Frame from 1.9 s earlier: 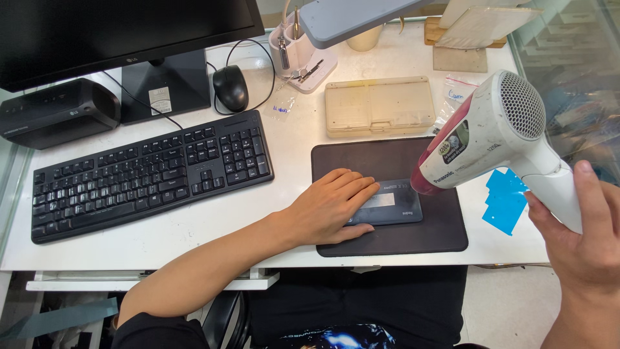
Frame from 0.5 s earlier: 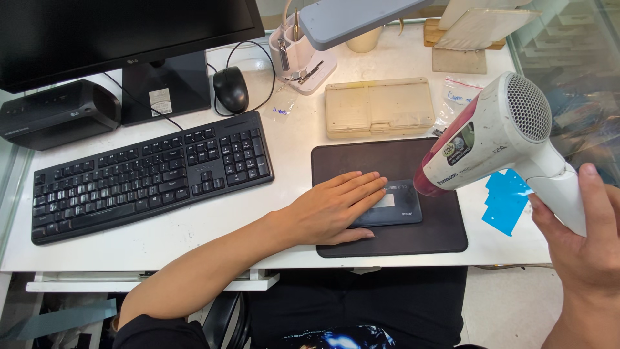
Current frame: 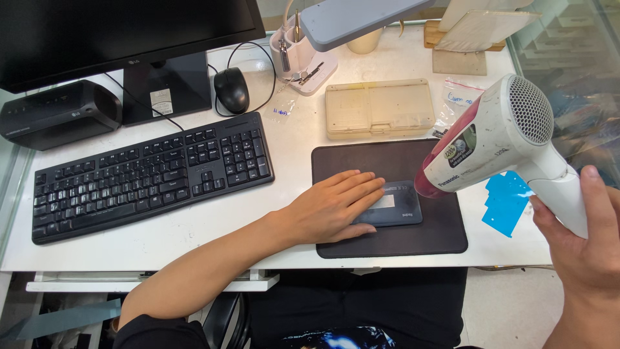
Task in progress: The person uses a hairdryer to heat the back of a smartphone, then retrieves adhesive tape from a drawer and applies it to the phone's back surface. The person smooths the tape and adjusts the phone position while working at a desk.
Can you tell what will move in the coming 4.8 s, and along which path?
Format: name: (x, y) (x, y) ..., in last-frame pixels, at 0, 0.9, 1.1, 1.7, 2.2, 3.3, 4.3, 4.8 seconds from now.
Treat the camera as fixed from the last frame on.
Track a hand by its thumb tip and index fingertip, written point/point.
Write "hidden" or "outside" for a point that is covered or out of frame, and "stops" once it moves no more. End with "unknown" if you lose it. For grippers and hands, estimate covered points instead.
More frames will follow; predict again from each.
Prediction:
white and pink hair dryer: (501, 135) (499, 134) (498, 134) (507, 135) (518, 131) (499, 162) (584, 174) (584, 174)
dark blue smartphone: (378, 206) (378, 205) (378, 205) (377, 206) (376, 204) (377, 204) (466, 206) (466, 206)
left hand: (374, 232)/(379, 192) (372, 229)/(369, 203) (372, 228)/(376, 194) (371, 231)/(377, 187) (371, 230)/(377, 185) (364, 229)/(376, 176) outside (561, 348)/outside
right hand: (536, 201)/(582, 174) (539, 201)/(583, 174) (536, 201)/(581, 173) (543, 203)/(592, 178) (557, 206)/(595, 185) (495, 223)/(540, 207) (539, 190)/(539, 186) (524, 173)/(525, 166)

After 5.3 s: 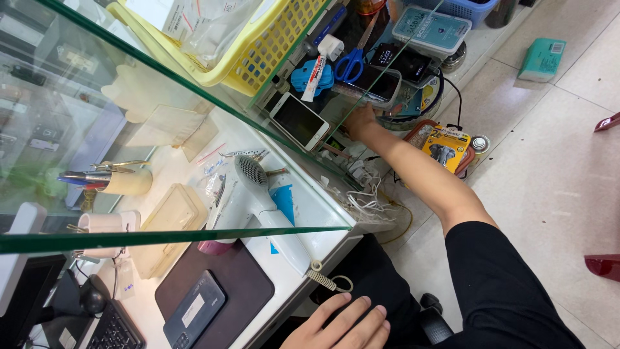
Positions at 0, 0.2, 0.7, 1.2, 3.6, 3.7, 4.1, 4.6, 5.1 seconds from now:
dark blue smartphone: (194, 310) (194, 310) (194, 310) (194, 310) (194, 310) (194, 310) (189, 330) (198, 330) (197, 334)
small plastic tool tub: (373, 90) (370, 89) (381, 144) (436, 220) hidden hidden hidden hidden hidden
thin metal pry card: hidden hidden hidden hidden outside outside (167, 342) (161, 339) (155, 335)
left hand: (375, 327)/(384, 321) (380, 327)/(387, 324) (383, 337)/(385, 315) (441, 252)/(448, 249) outside/(160, 339) outside/(159, 343) outside/(154, 335) outside/(150, 333) outside/(148, 336)
right hand: (351, 132)/(349, 120) (356, 118)/(364, 109) (409, 155)/(408, 148) (483, 241)/(480, 232) unknown

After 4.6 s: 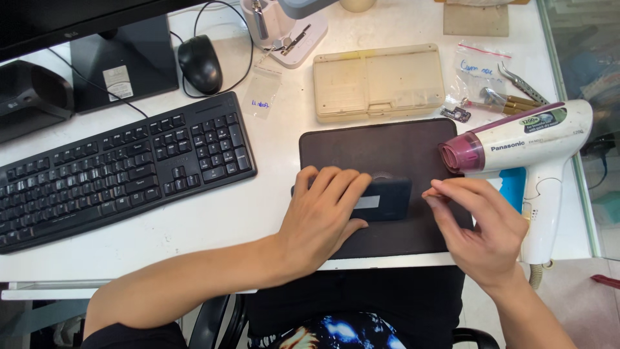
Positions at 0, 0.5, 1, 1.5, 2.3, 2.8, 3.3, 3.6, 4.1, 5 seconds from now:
thin metal pry card: (407, 210) (407, 202) (397, 199) (396, 199) (394, 204) (393, 198) (392, 201) (391, 197) (392, 201) (382, 203)
left hand: (361, 229)/(368, 179) (353, 220)/(369, 183) (351, 218)/(365, 184) (351, 214)/(365, 187) (356, 211)/(365, 192) stops
right hand: (431, 197)/(438, 183) (402, 200)/(413, 194) (394, 197)/(401, 190) (399, 199)/(401, 188) (401, 208)/(397, 193) (400, 204)/(399, 192) (396, 205)/(395, 192) (395, 204)/(395, 190) (399, 206)/(403, 194) (386, 205)/(387, 194)

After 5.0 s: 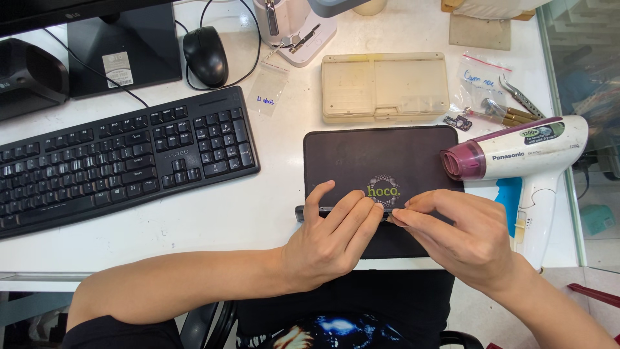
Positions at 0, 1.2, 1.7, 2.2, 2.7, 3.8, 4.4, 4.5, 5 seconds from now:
thin metal pry card: (393, 218) (400, 212) (395, 212) (393, 216) (397, 213) (396, 207) (399, 203) (397, 207) (393, 218)
left hand: (368, 223)/(377, 206) (364, 222)/(375, 202) (366, 222)/(376, 204) (366, 222)/(375, 205) (367, 221)/(375, 206) (370, 228)/(389, 216) (369, 225)/(388, 215) (370, 227)/(388, 216) (368, 231)/(361, 234)
right hand: (397, 220)/(399, 209) (413, 221)/(412, 203) (410, 216)/(409, 205) (402, 218)/(402, 207) (405, 218)/(401, 207) (407, 216)/(397, 197) (408, 214)/(404, 202) (407, 217)/(404, 205) (401, 225)/(406, 213)

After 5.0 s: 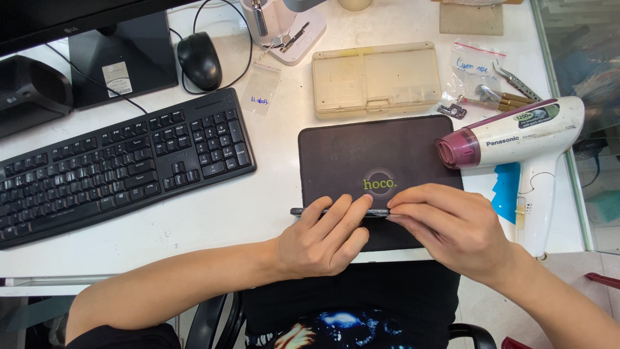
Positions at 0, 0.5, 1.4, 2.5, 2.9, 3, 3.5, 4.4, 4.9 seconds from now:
white and pink hair dryer: (531, 133) (531, 133) (531, 133) (531, 133) (531, 133) (527, 145) (527, 167) outside outside
dark blue smartphone: (360, 212) (360, 213) (358, 214) (347, 203) stops
thin metal pry card: (389, 214) (383, 215) (391, 210) (361, 155) stops
white desk drawer: hidden hidden hidden (402, 274) (375, 257) (375, 256) (406, 304) outside outside
clear bag of white wipes: hidden hidden hidden hidden hidden hidden (376, 273) (376, 273) outside
long flat nail file: hidden hidden hidden hidden hidden hidden (382, 275) (382, 275) outside
left hand: (361, 226)/(354, 229) (360, 224)/(349, 231) (347, 218)/(337, 201) (350, 280)/(352, 265) (321, 255)/(324, 244) (318, 259)/(321, 253) (324, 315)/(337, 306) outside/(355, 332) outside
right hand: (393, 219)/(396, 207) (382, 217)/(388, 207) (387, 223)/(382, 206) (540, 298)/(560, 295) (520, 300)/(541, 299) (537, 300)/(548, 297) (563, 289)/(552, 287) (542, 331)/(556, 319) outside/(450, 320)

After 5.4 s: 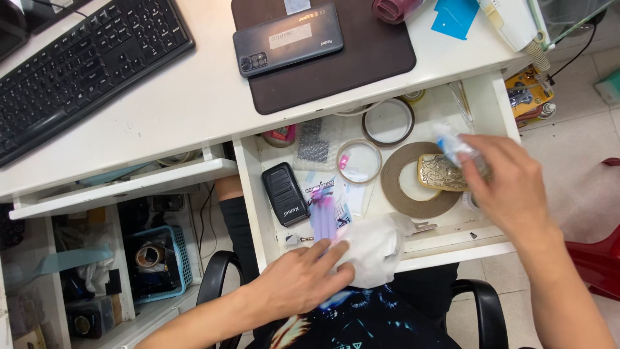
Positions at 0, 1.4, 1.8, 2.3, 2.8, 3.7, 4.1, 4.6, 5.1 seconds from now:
clear bag of white wipes: (373, 248) (401, 213) (394, 250) (401, 284) (401, 284) (401, 284) (401, 284) (401, 284) (410, 256)
pink adhesive strips: (324, 215) hidden (313, 196) (377, 254) (437, 133) (428, 148) stops
small plastic bag with printed label: (455, 148) (443, 175) (443, 175) (443, 175) (443, 175) (448, 192) (428, 199) (431, 197) (448, 198)
left hand: (332, 283)/(341, 265) (333, 199)/(344, 194) (325, 179)/(332, 175) (370, 262)/(382, 250) (347, 258)/(354, 236) (336, 165)/(341, 125) (358, 148)/(344, 100) (337, 153)/(331, 117) (328, 262)/(341, 211)
right hand: (461, 156)/(464, 137) (440, 221)/(434, 206) (419, 260)/(403, 241) (395, 268)/(377, 235) (462, 147)/(478, 112) (455, 182)/(458, 156) (426, 224)/(420, 178) (418, 244)/(405, 223) (440, 259)/(420, 245)

